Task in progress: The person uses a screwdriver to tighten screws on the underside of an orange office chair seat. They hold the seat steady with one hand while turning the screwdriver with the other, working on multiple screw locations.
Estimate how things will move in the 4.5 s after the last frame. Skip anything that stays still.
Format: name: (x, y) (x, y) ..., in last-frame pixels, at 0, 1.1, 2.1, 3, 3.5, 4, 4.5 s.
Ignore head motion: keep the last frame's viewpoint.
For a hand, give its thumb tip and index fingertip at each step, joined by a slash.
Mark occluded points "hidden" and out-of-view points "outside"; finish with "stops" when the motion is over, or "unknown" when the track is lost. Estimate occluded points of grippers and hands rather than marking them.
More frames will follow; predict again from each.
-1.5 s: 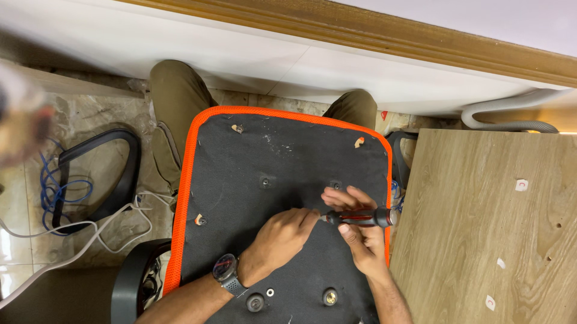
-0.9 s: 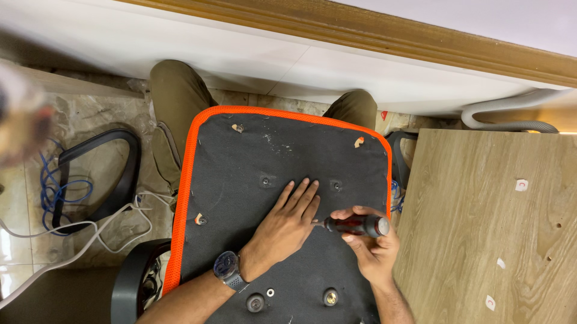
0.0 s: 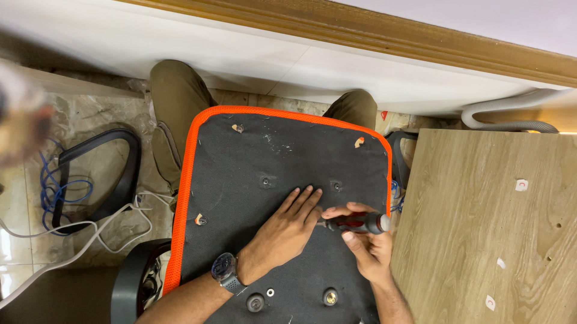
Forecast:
black and red screwdriver: (354, 222) (351, 237) (354, 228) (350, 223) (353, 233) (348, 228) (352, 223)
right hand: (344, 231)/(351, 207) (333, 246)/(344, 224) (337, 235)/(348, 213) (338, 230)/(345, 205) (331, 239)/(347, 217) (339, 235)/(345, 211) (345, 232)/(352, 206)

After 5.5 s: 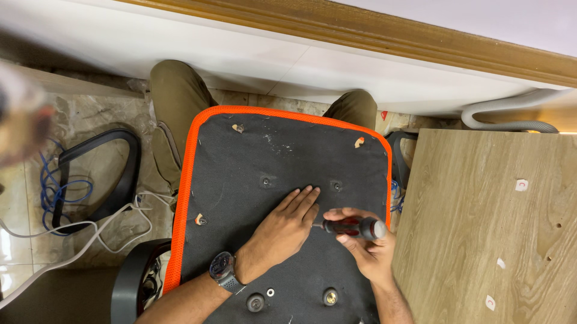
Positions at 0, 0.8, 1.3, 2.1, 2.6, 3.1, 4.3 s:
black and red screwdriver: (350, 227) (355, 220) (354, 220) (358, 221) (353, 220) (355, 221) (357, 236)
right hand: (336, 234)/(344, 209) (341, 242)/(355, 209) (347, 234)/(354, 205) (342, 245)/(356, 211) (342, 239)/(352, 209) (348, 237)/(359, 207) (332, 242)/(350, 222)

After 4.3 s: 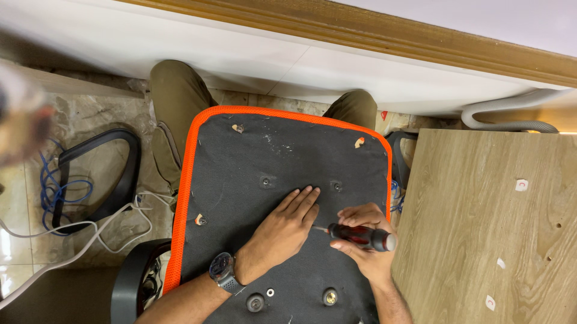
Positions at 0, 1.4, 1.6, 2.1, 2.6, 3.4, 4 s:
black and red screwdriver: (357, 236) (358, 236) (359, 225) (356, 219) (358, 232) (360, 241) (361, 231)
right hand: (332, 242)/(350, 222) (334, 245)/(356, 224) (348, 244)/(360, 206) (342, 245)/(356, 208) (338, 244)/(352, 211) (330, 243)/(348, 219) (338, 245)/(358, 214)

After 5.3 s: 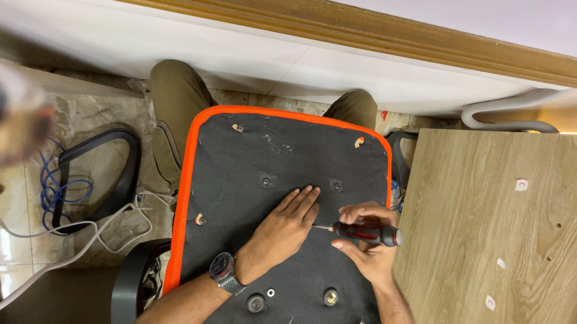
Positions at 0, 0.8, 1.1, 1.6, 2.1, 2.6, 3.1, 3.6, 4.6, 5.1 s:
black and red screwdriver: (362, 232) (359, 234) (352, 221) (355, 221) (357, 239) (360, 231) (359, 231) (353, 229) (349, 230) (312, 213)
left hand: (307, 221)/(313, 205) (308, 221)/(312, 206) (307, 221)/(313, 206) (307, 221)/(313, 205) (307, 221)/(313, 206) (316, 231)/(310, 205) (319, 233)/(318, 220) (342, 267)/(338, 219) (331, 245)/(326, 219) (323, 230)/(312, 211)
right hand: (335, 241)/(360, 212) (334, 236)/(358, 209) (344, 231)/(356, 206) (348, 233)/(353, 204) (335, 248)/(354, 209) (336, 246)/(354, 214) (336, 237)/(350, 217) (358, 246)/(356, 216) (328, 271)/(345, 202) (321, 272)/(333, 223)

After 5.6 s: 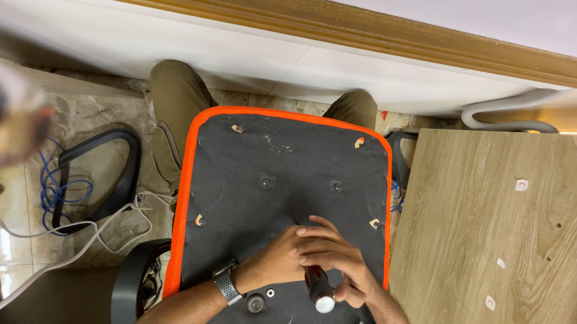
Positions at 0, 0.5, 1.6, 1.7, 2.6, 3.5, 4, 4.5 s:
black and red screwdriver: (316, 277) (354, 235) (348, 237) (347, 236) (361, 239) (363, 214) (354, 224) (353, 225)
left hand: (329, 265)/(323, 261) (326, 238)/(321, 225) (313, 231)/(309, 225) (316, 233)/(308, 221) (314, 231)/(311, 229) (315, 223)/(317, 202) stops
right hand: (341, 292)/(303, 263) (327, 248)/(345, 216) (321, 243)/(337, 217) (322, 239)/(332, 217) (343, 249)/(352, 234) (342, 231)/(360, 204) (335, 241)/(351, 214) (333, 234)/(349, 207)

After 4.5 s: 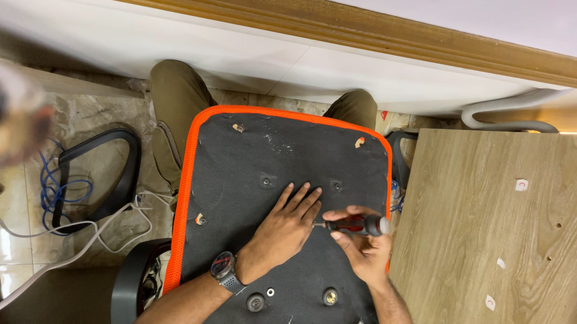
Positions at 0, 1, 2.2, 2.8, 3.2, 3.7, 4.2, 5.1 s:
black and red screwdriver: (353, 225) (345, 242) (357, 225) (351, 220) (356, 224) (349, 216) (352, 222) (356, 222)
right hand: (333, 234)/(349, 207) (323, 247)/(340, 223) (337, 243)/(355, 215) (337, 239)/(350, 207) (338, 241)/(356, 212) (334, 232)/(347, 204) (336, 235)/(346, 207) (335, 238)/(352, 208)

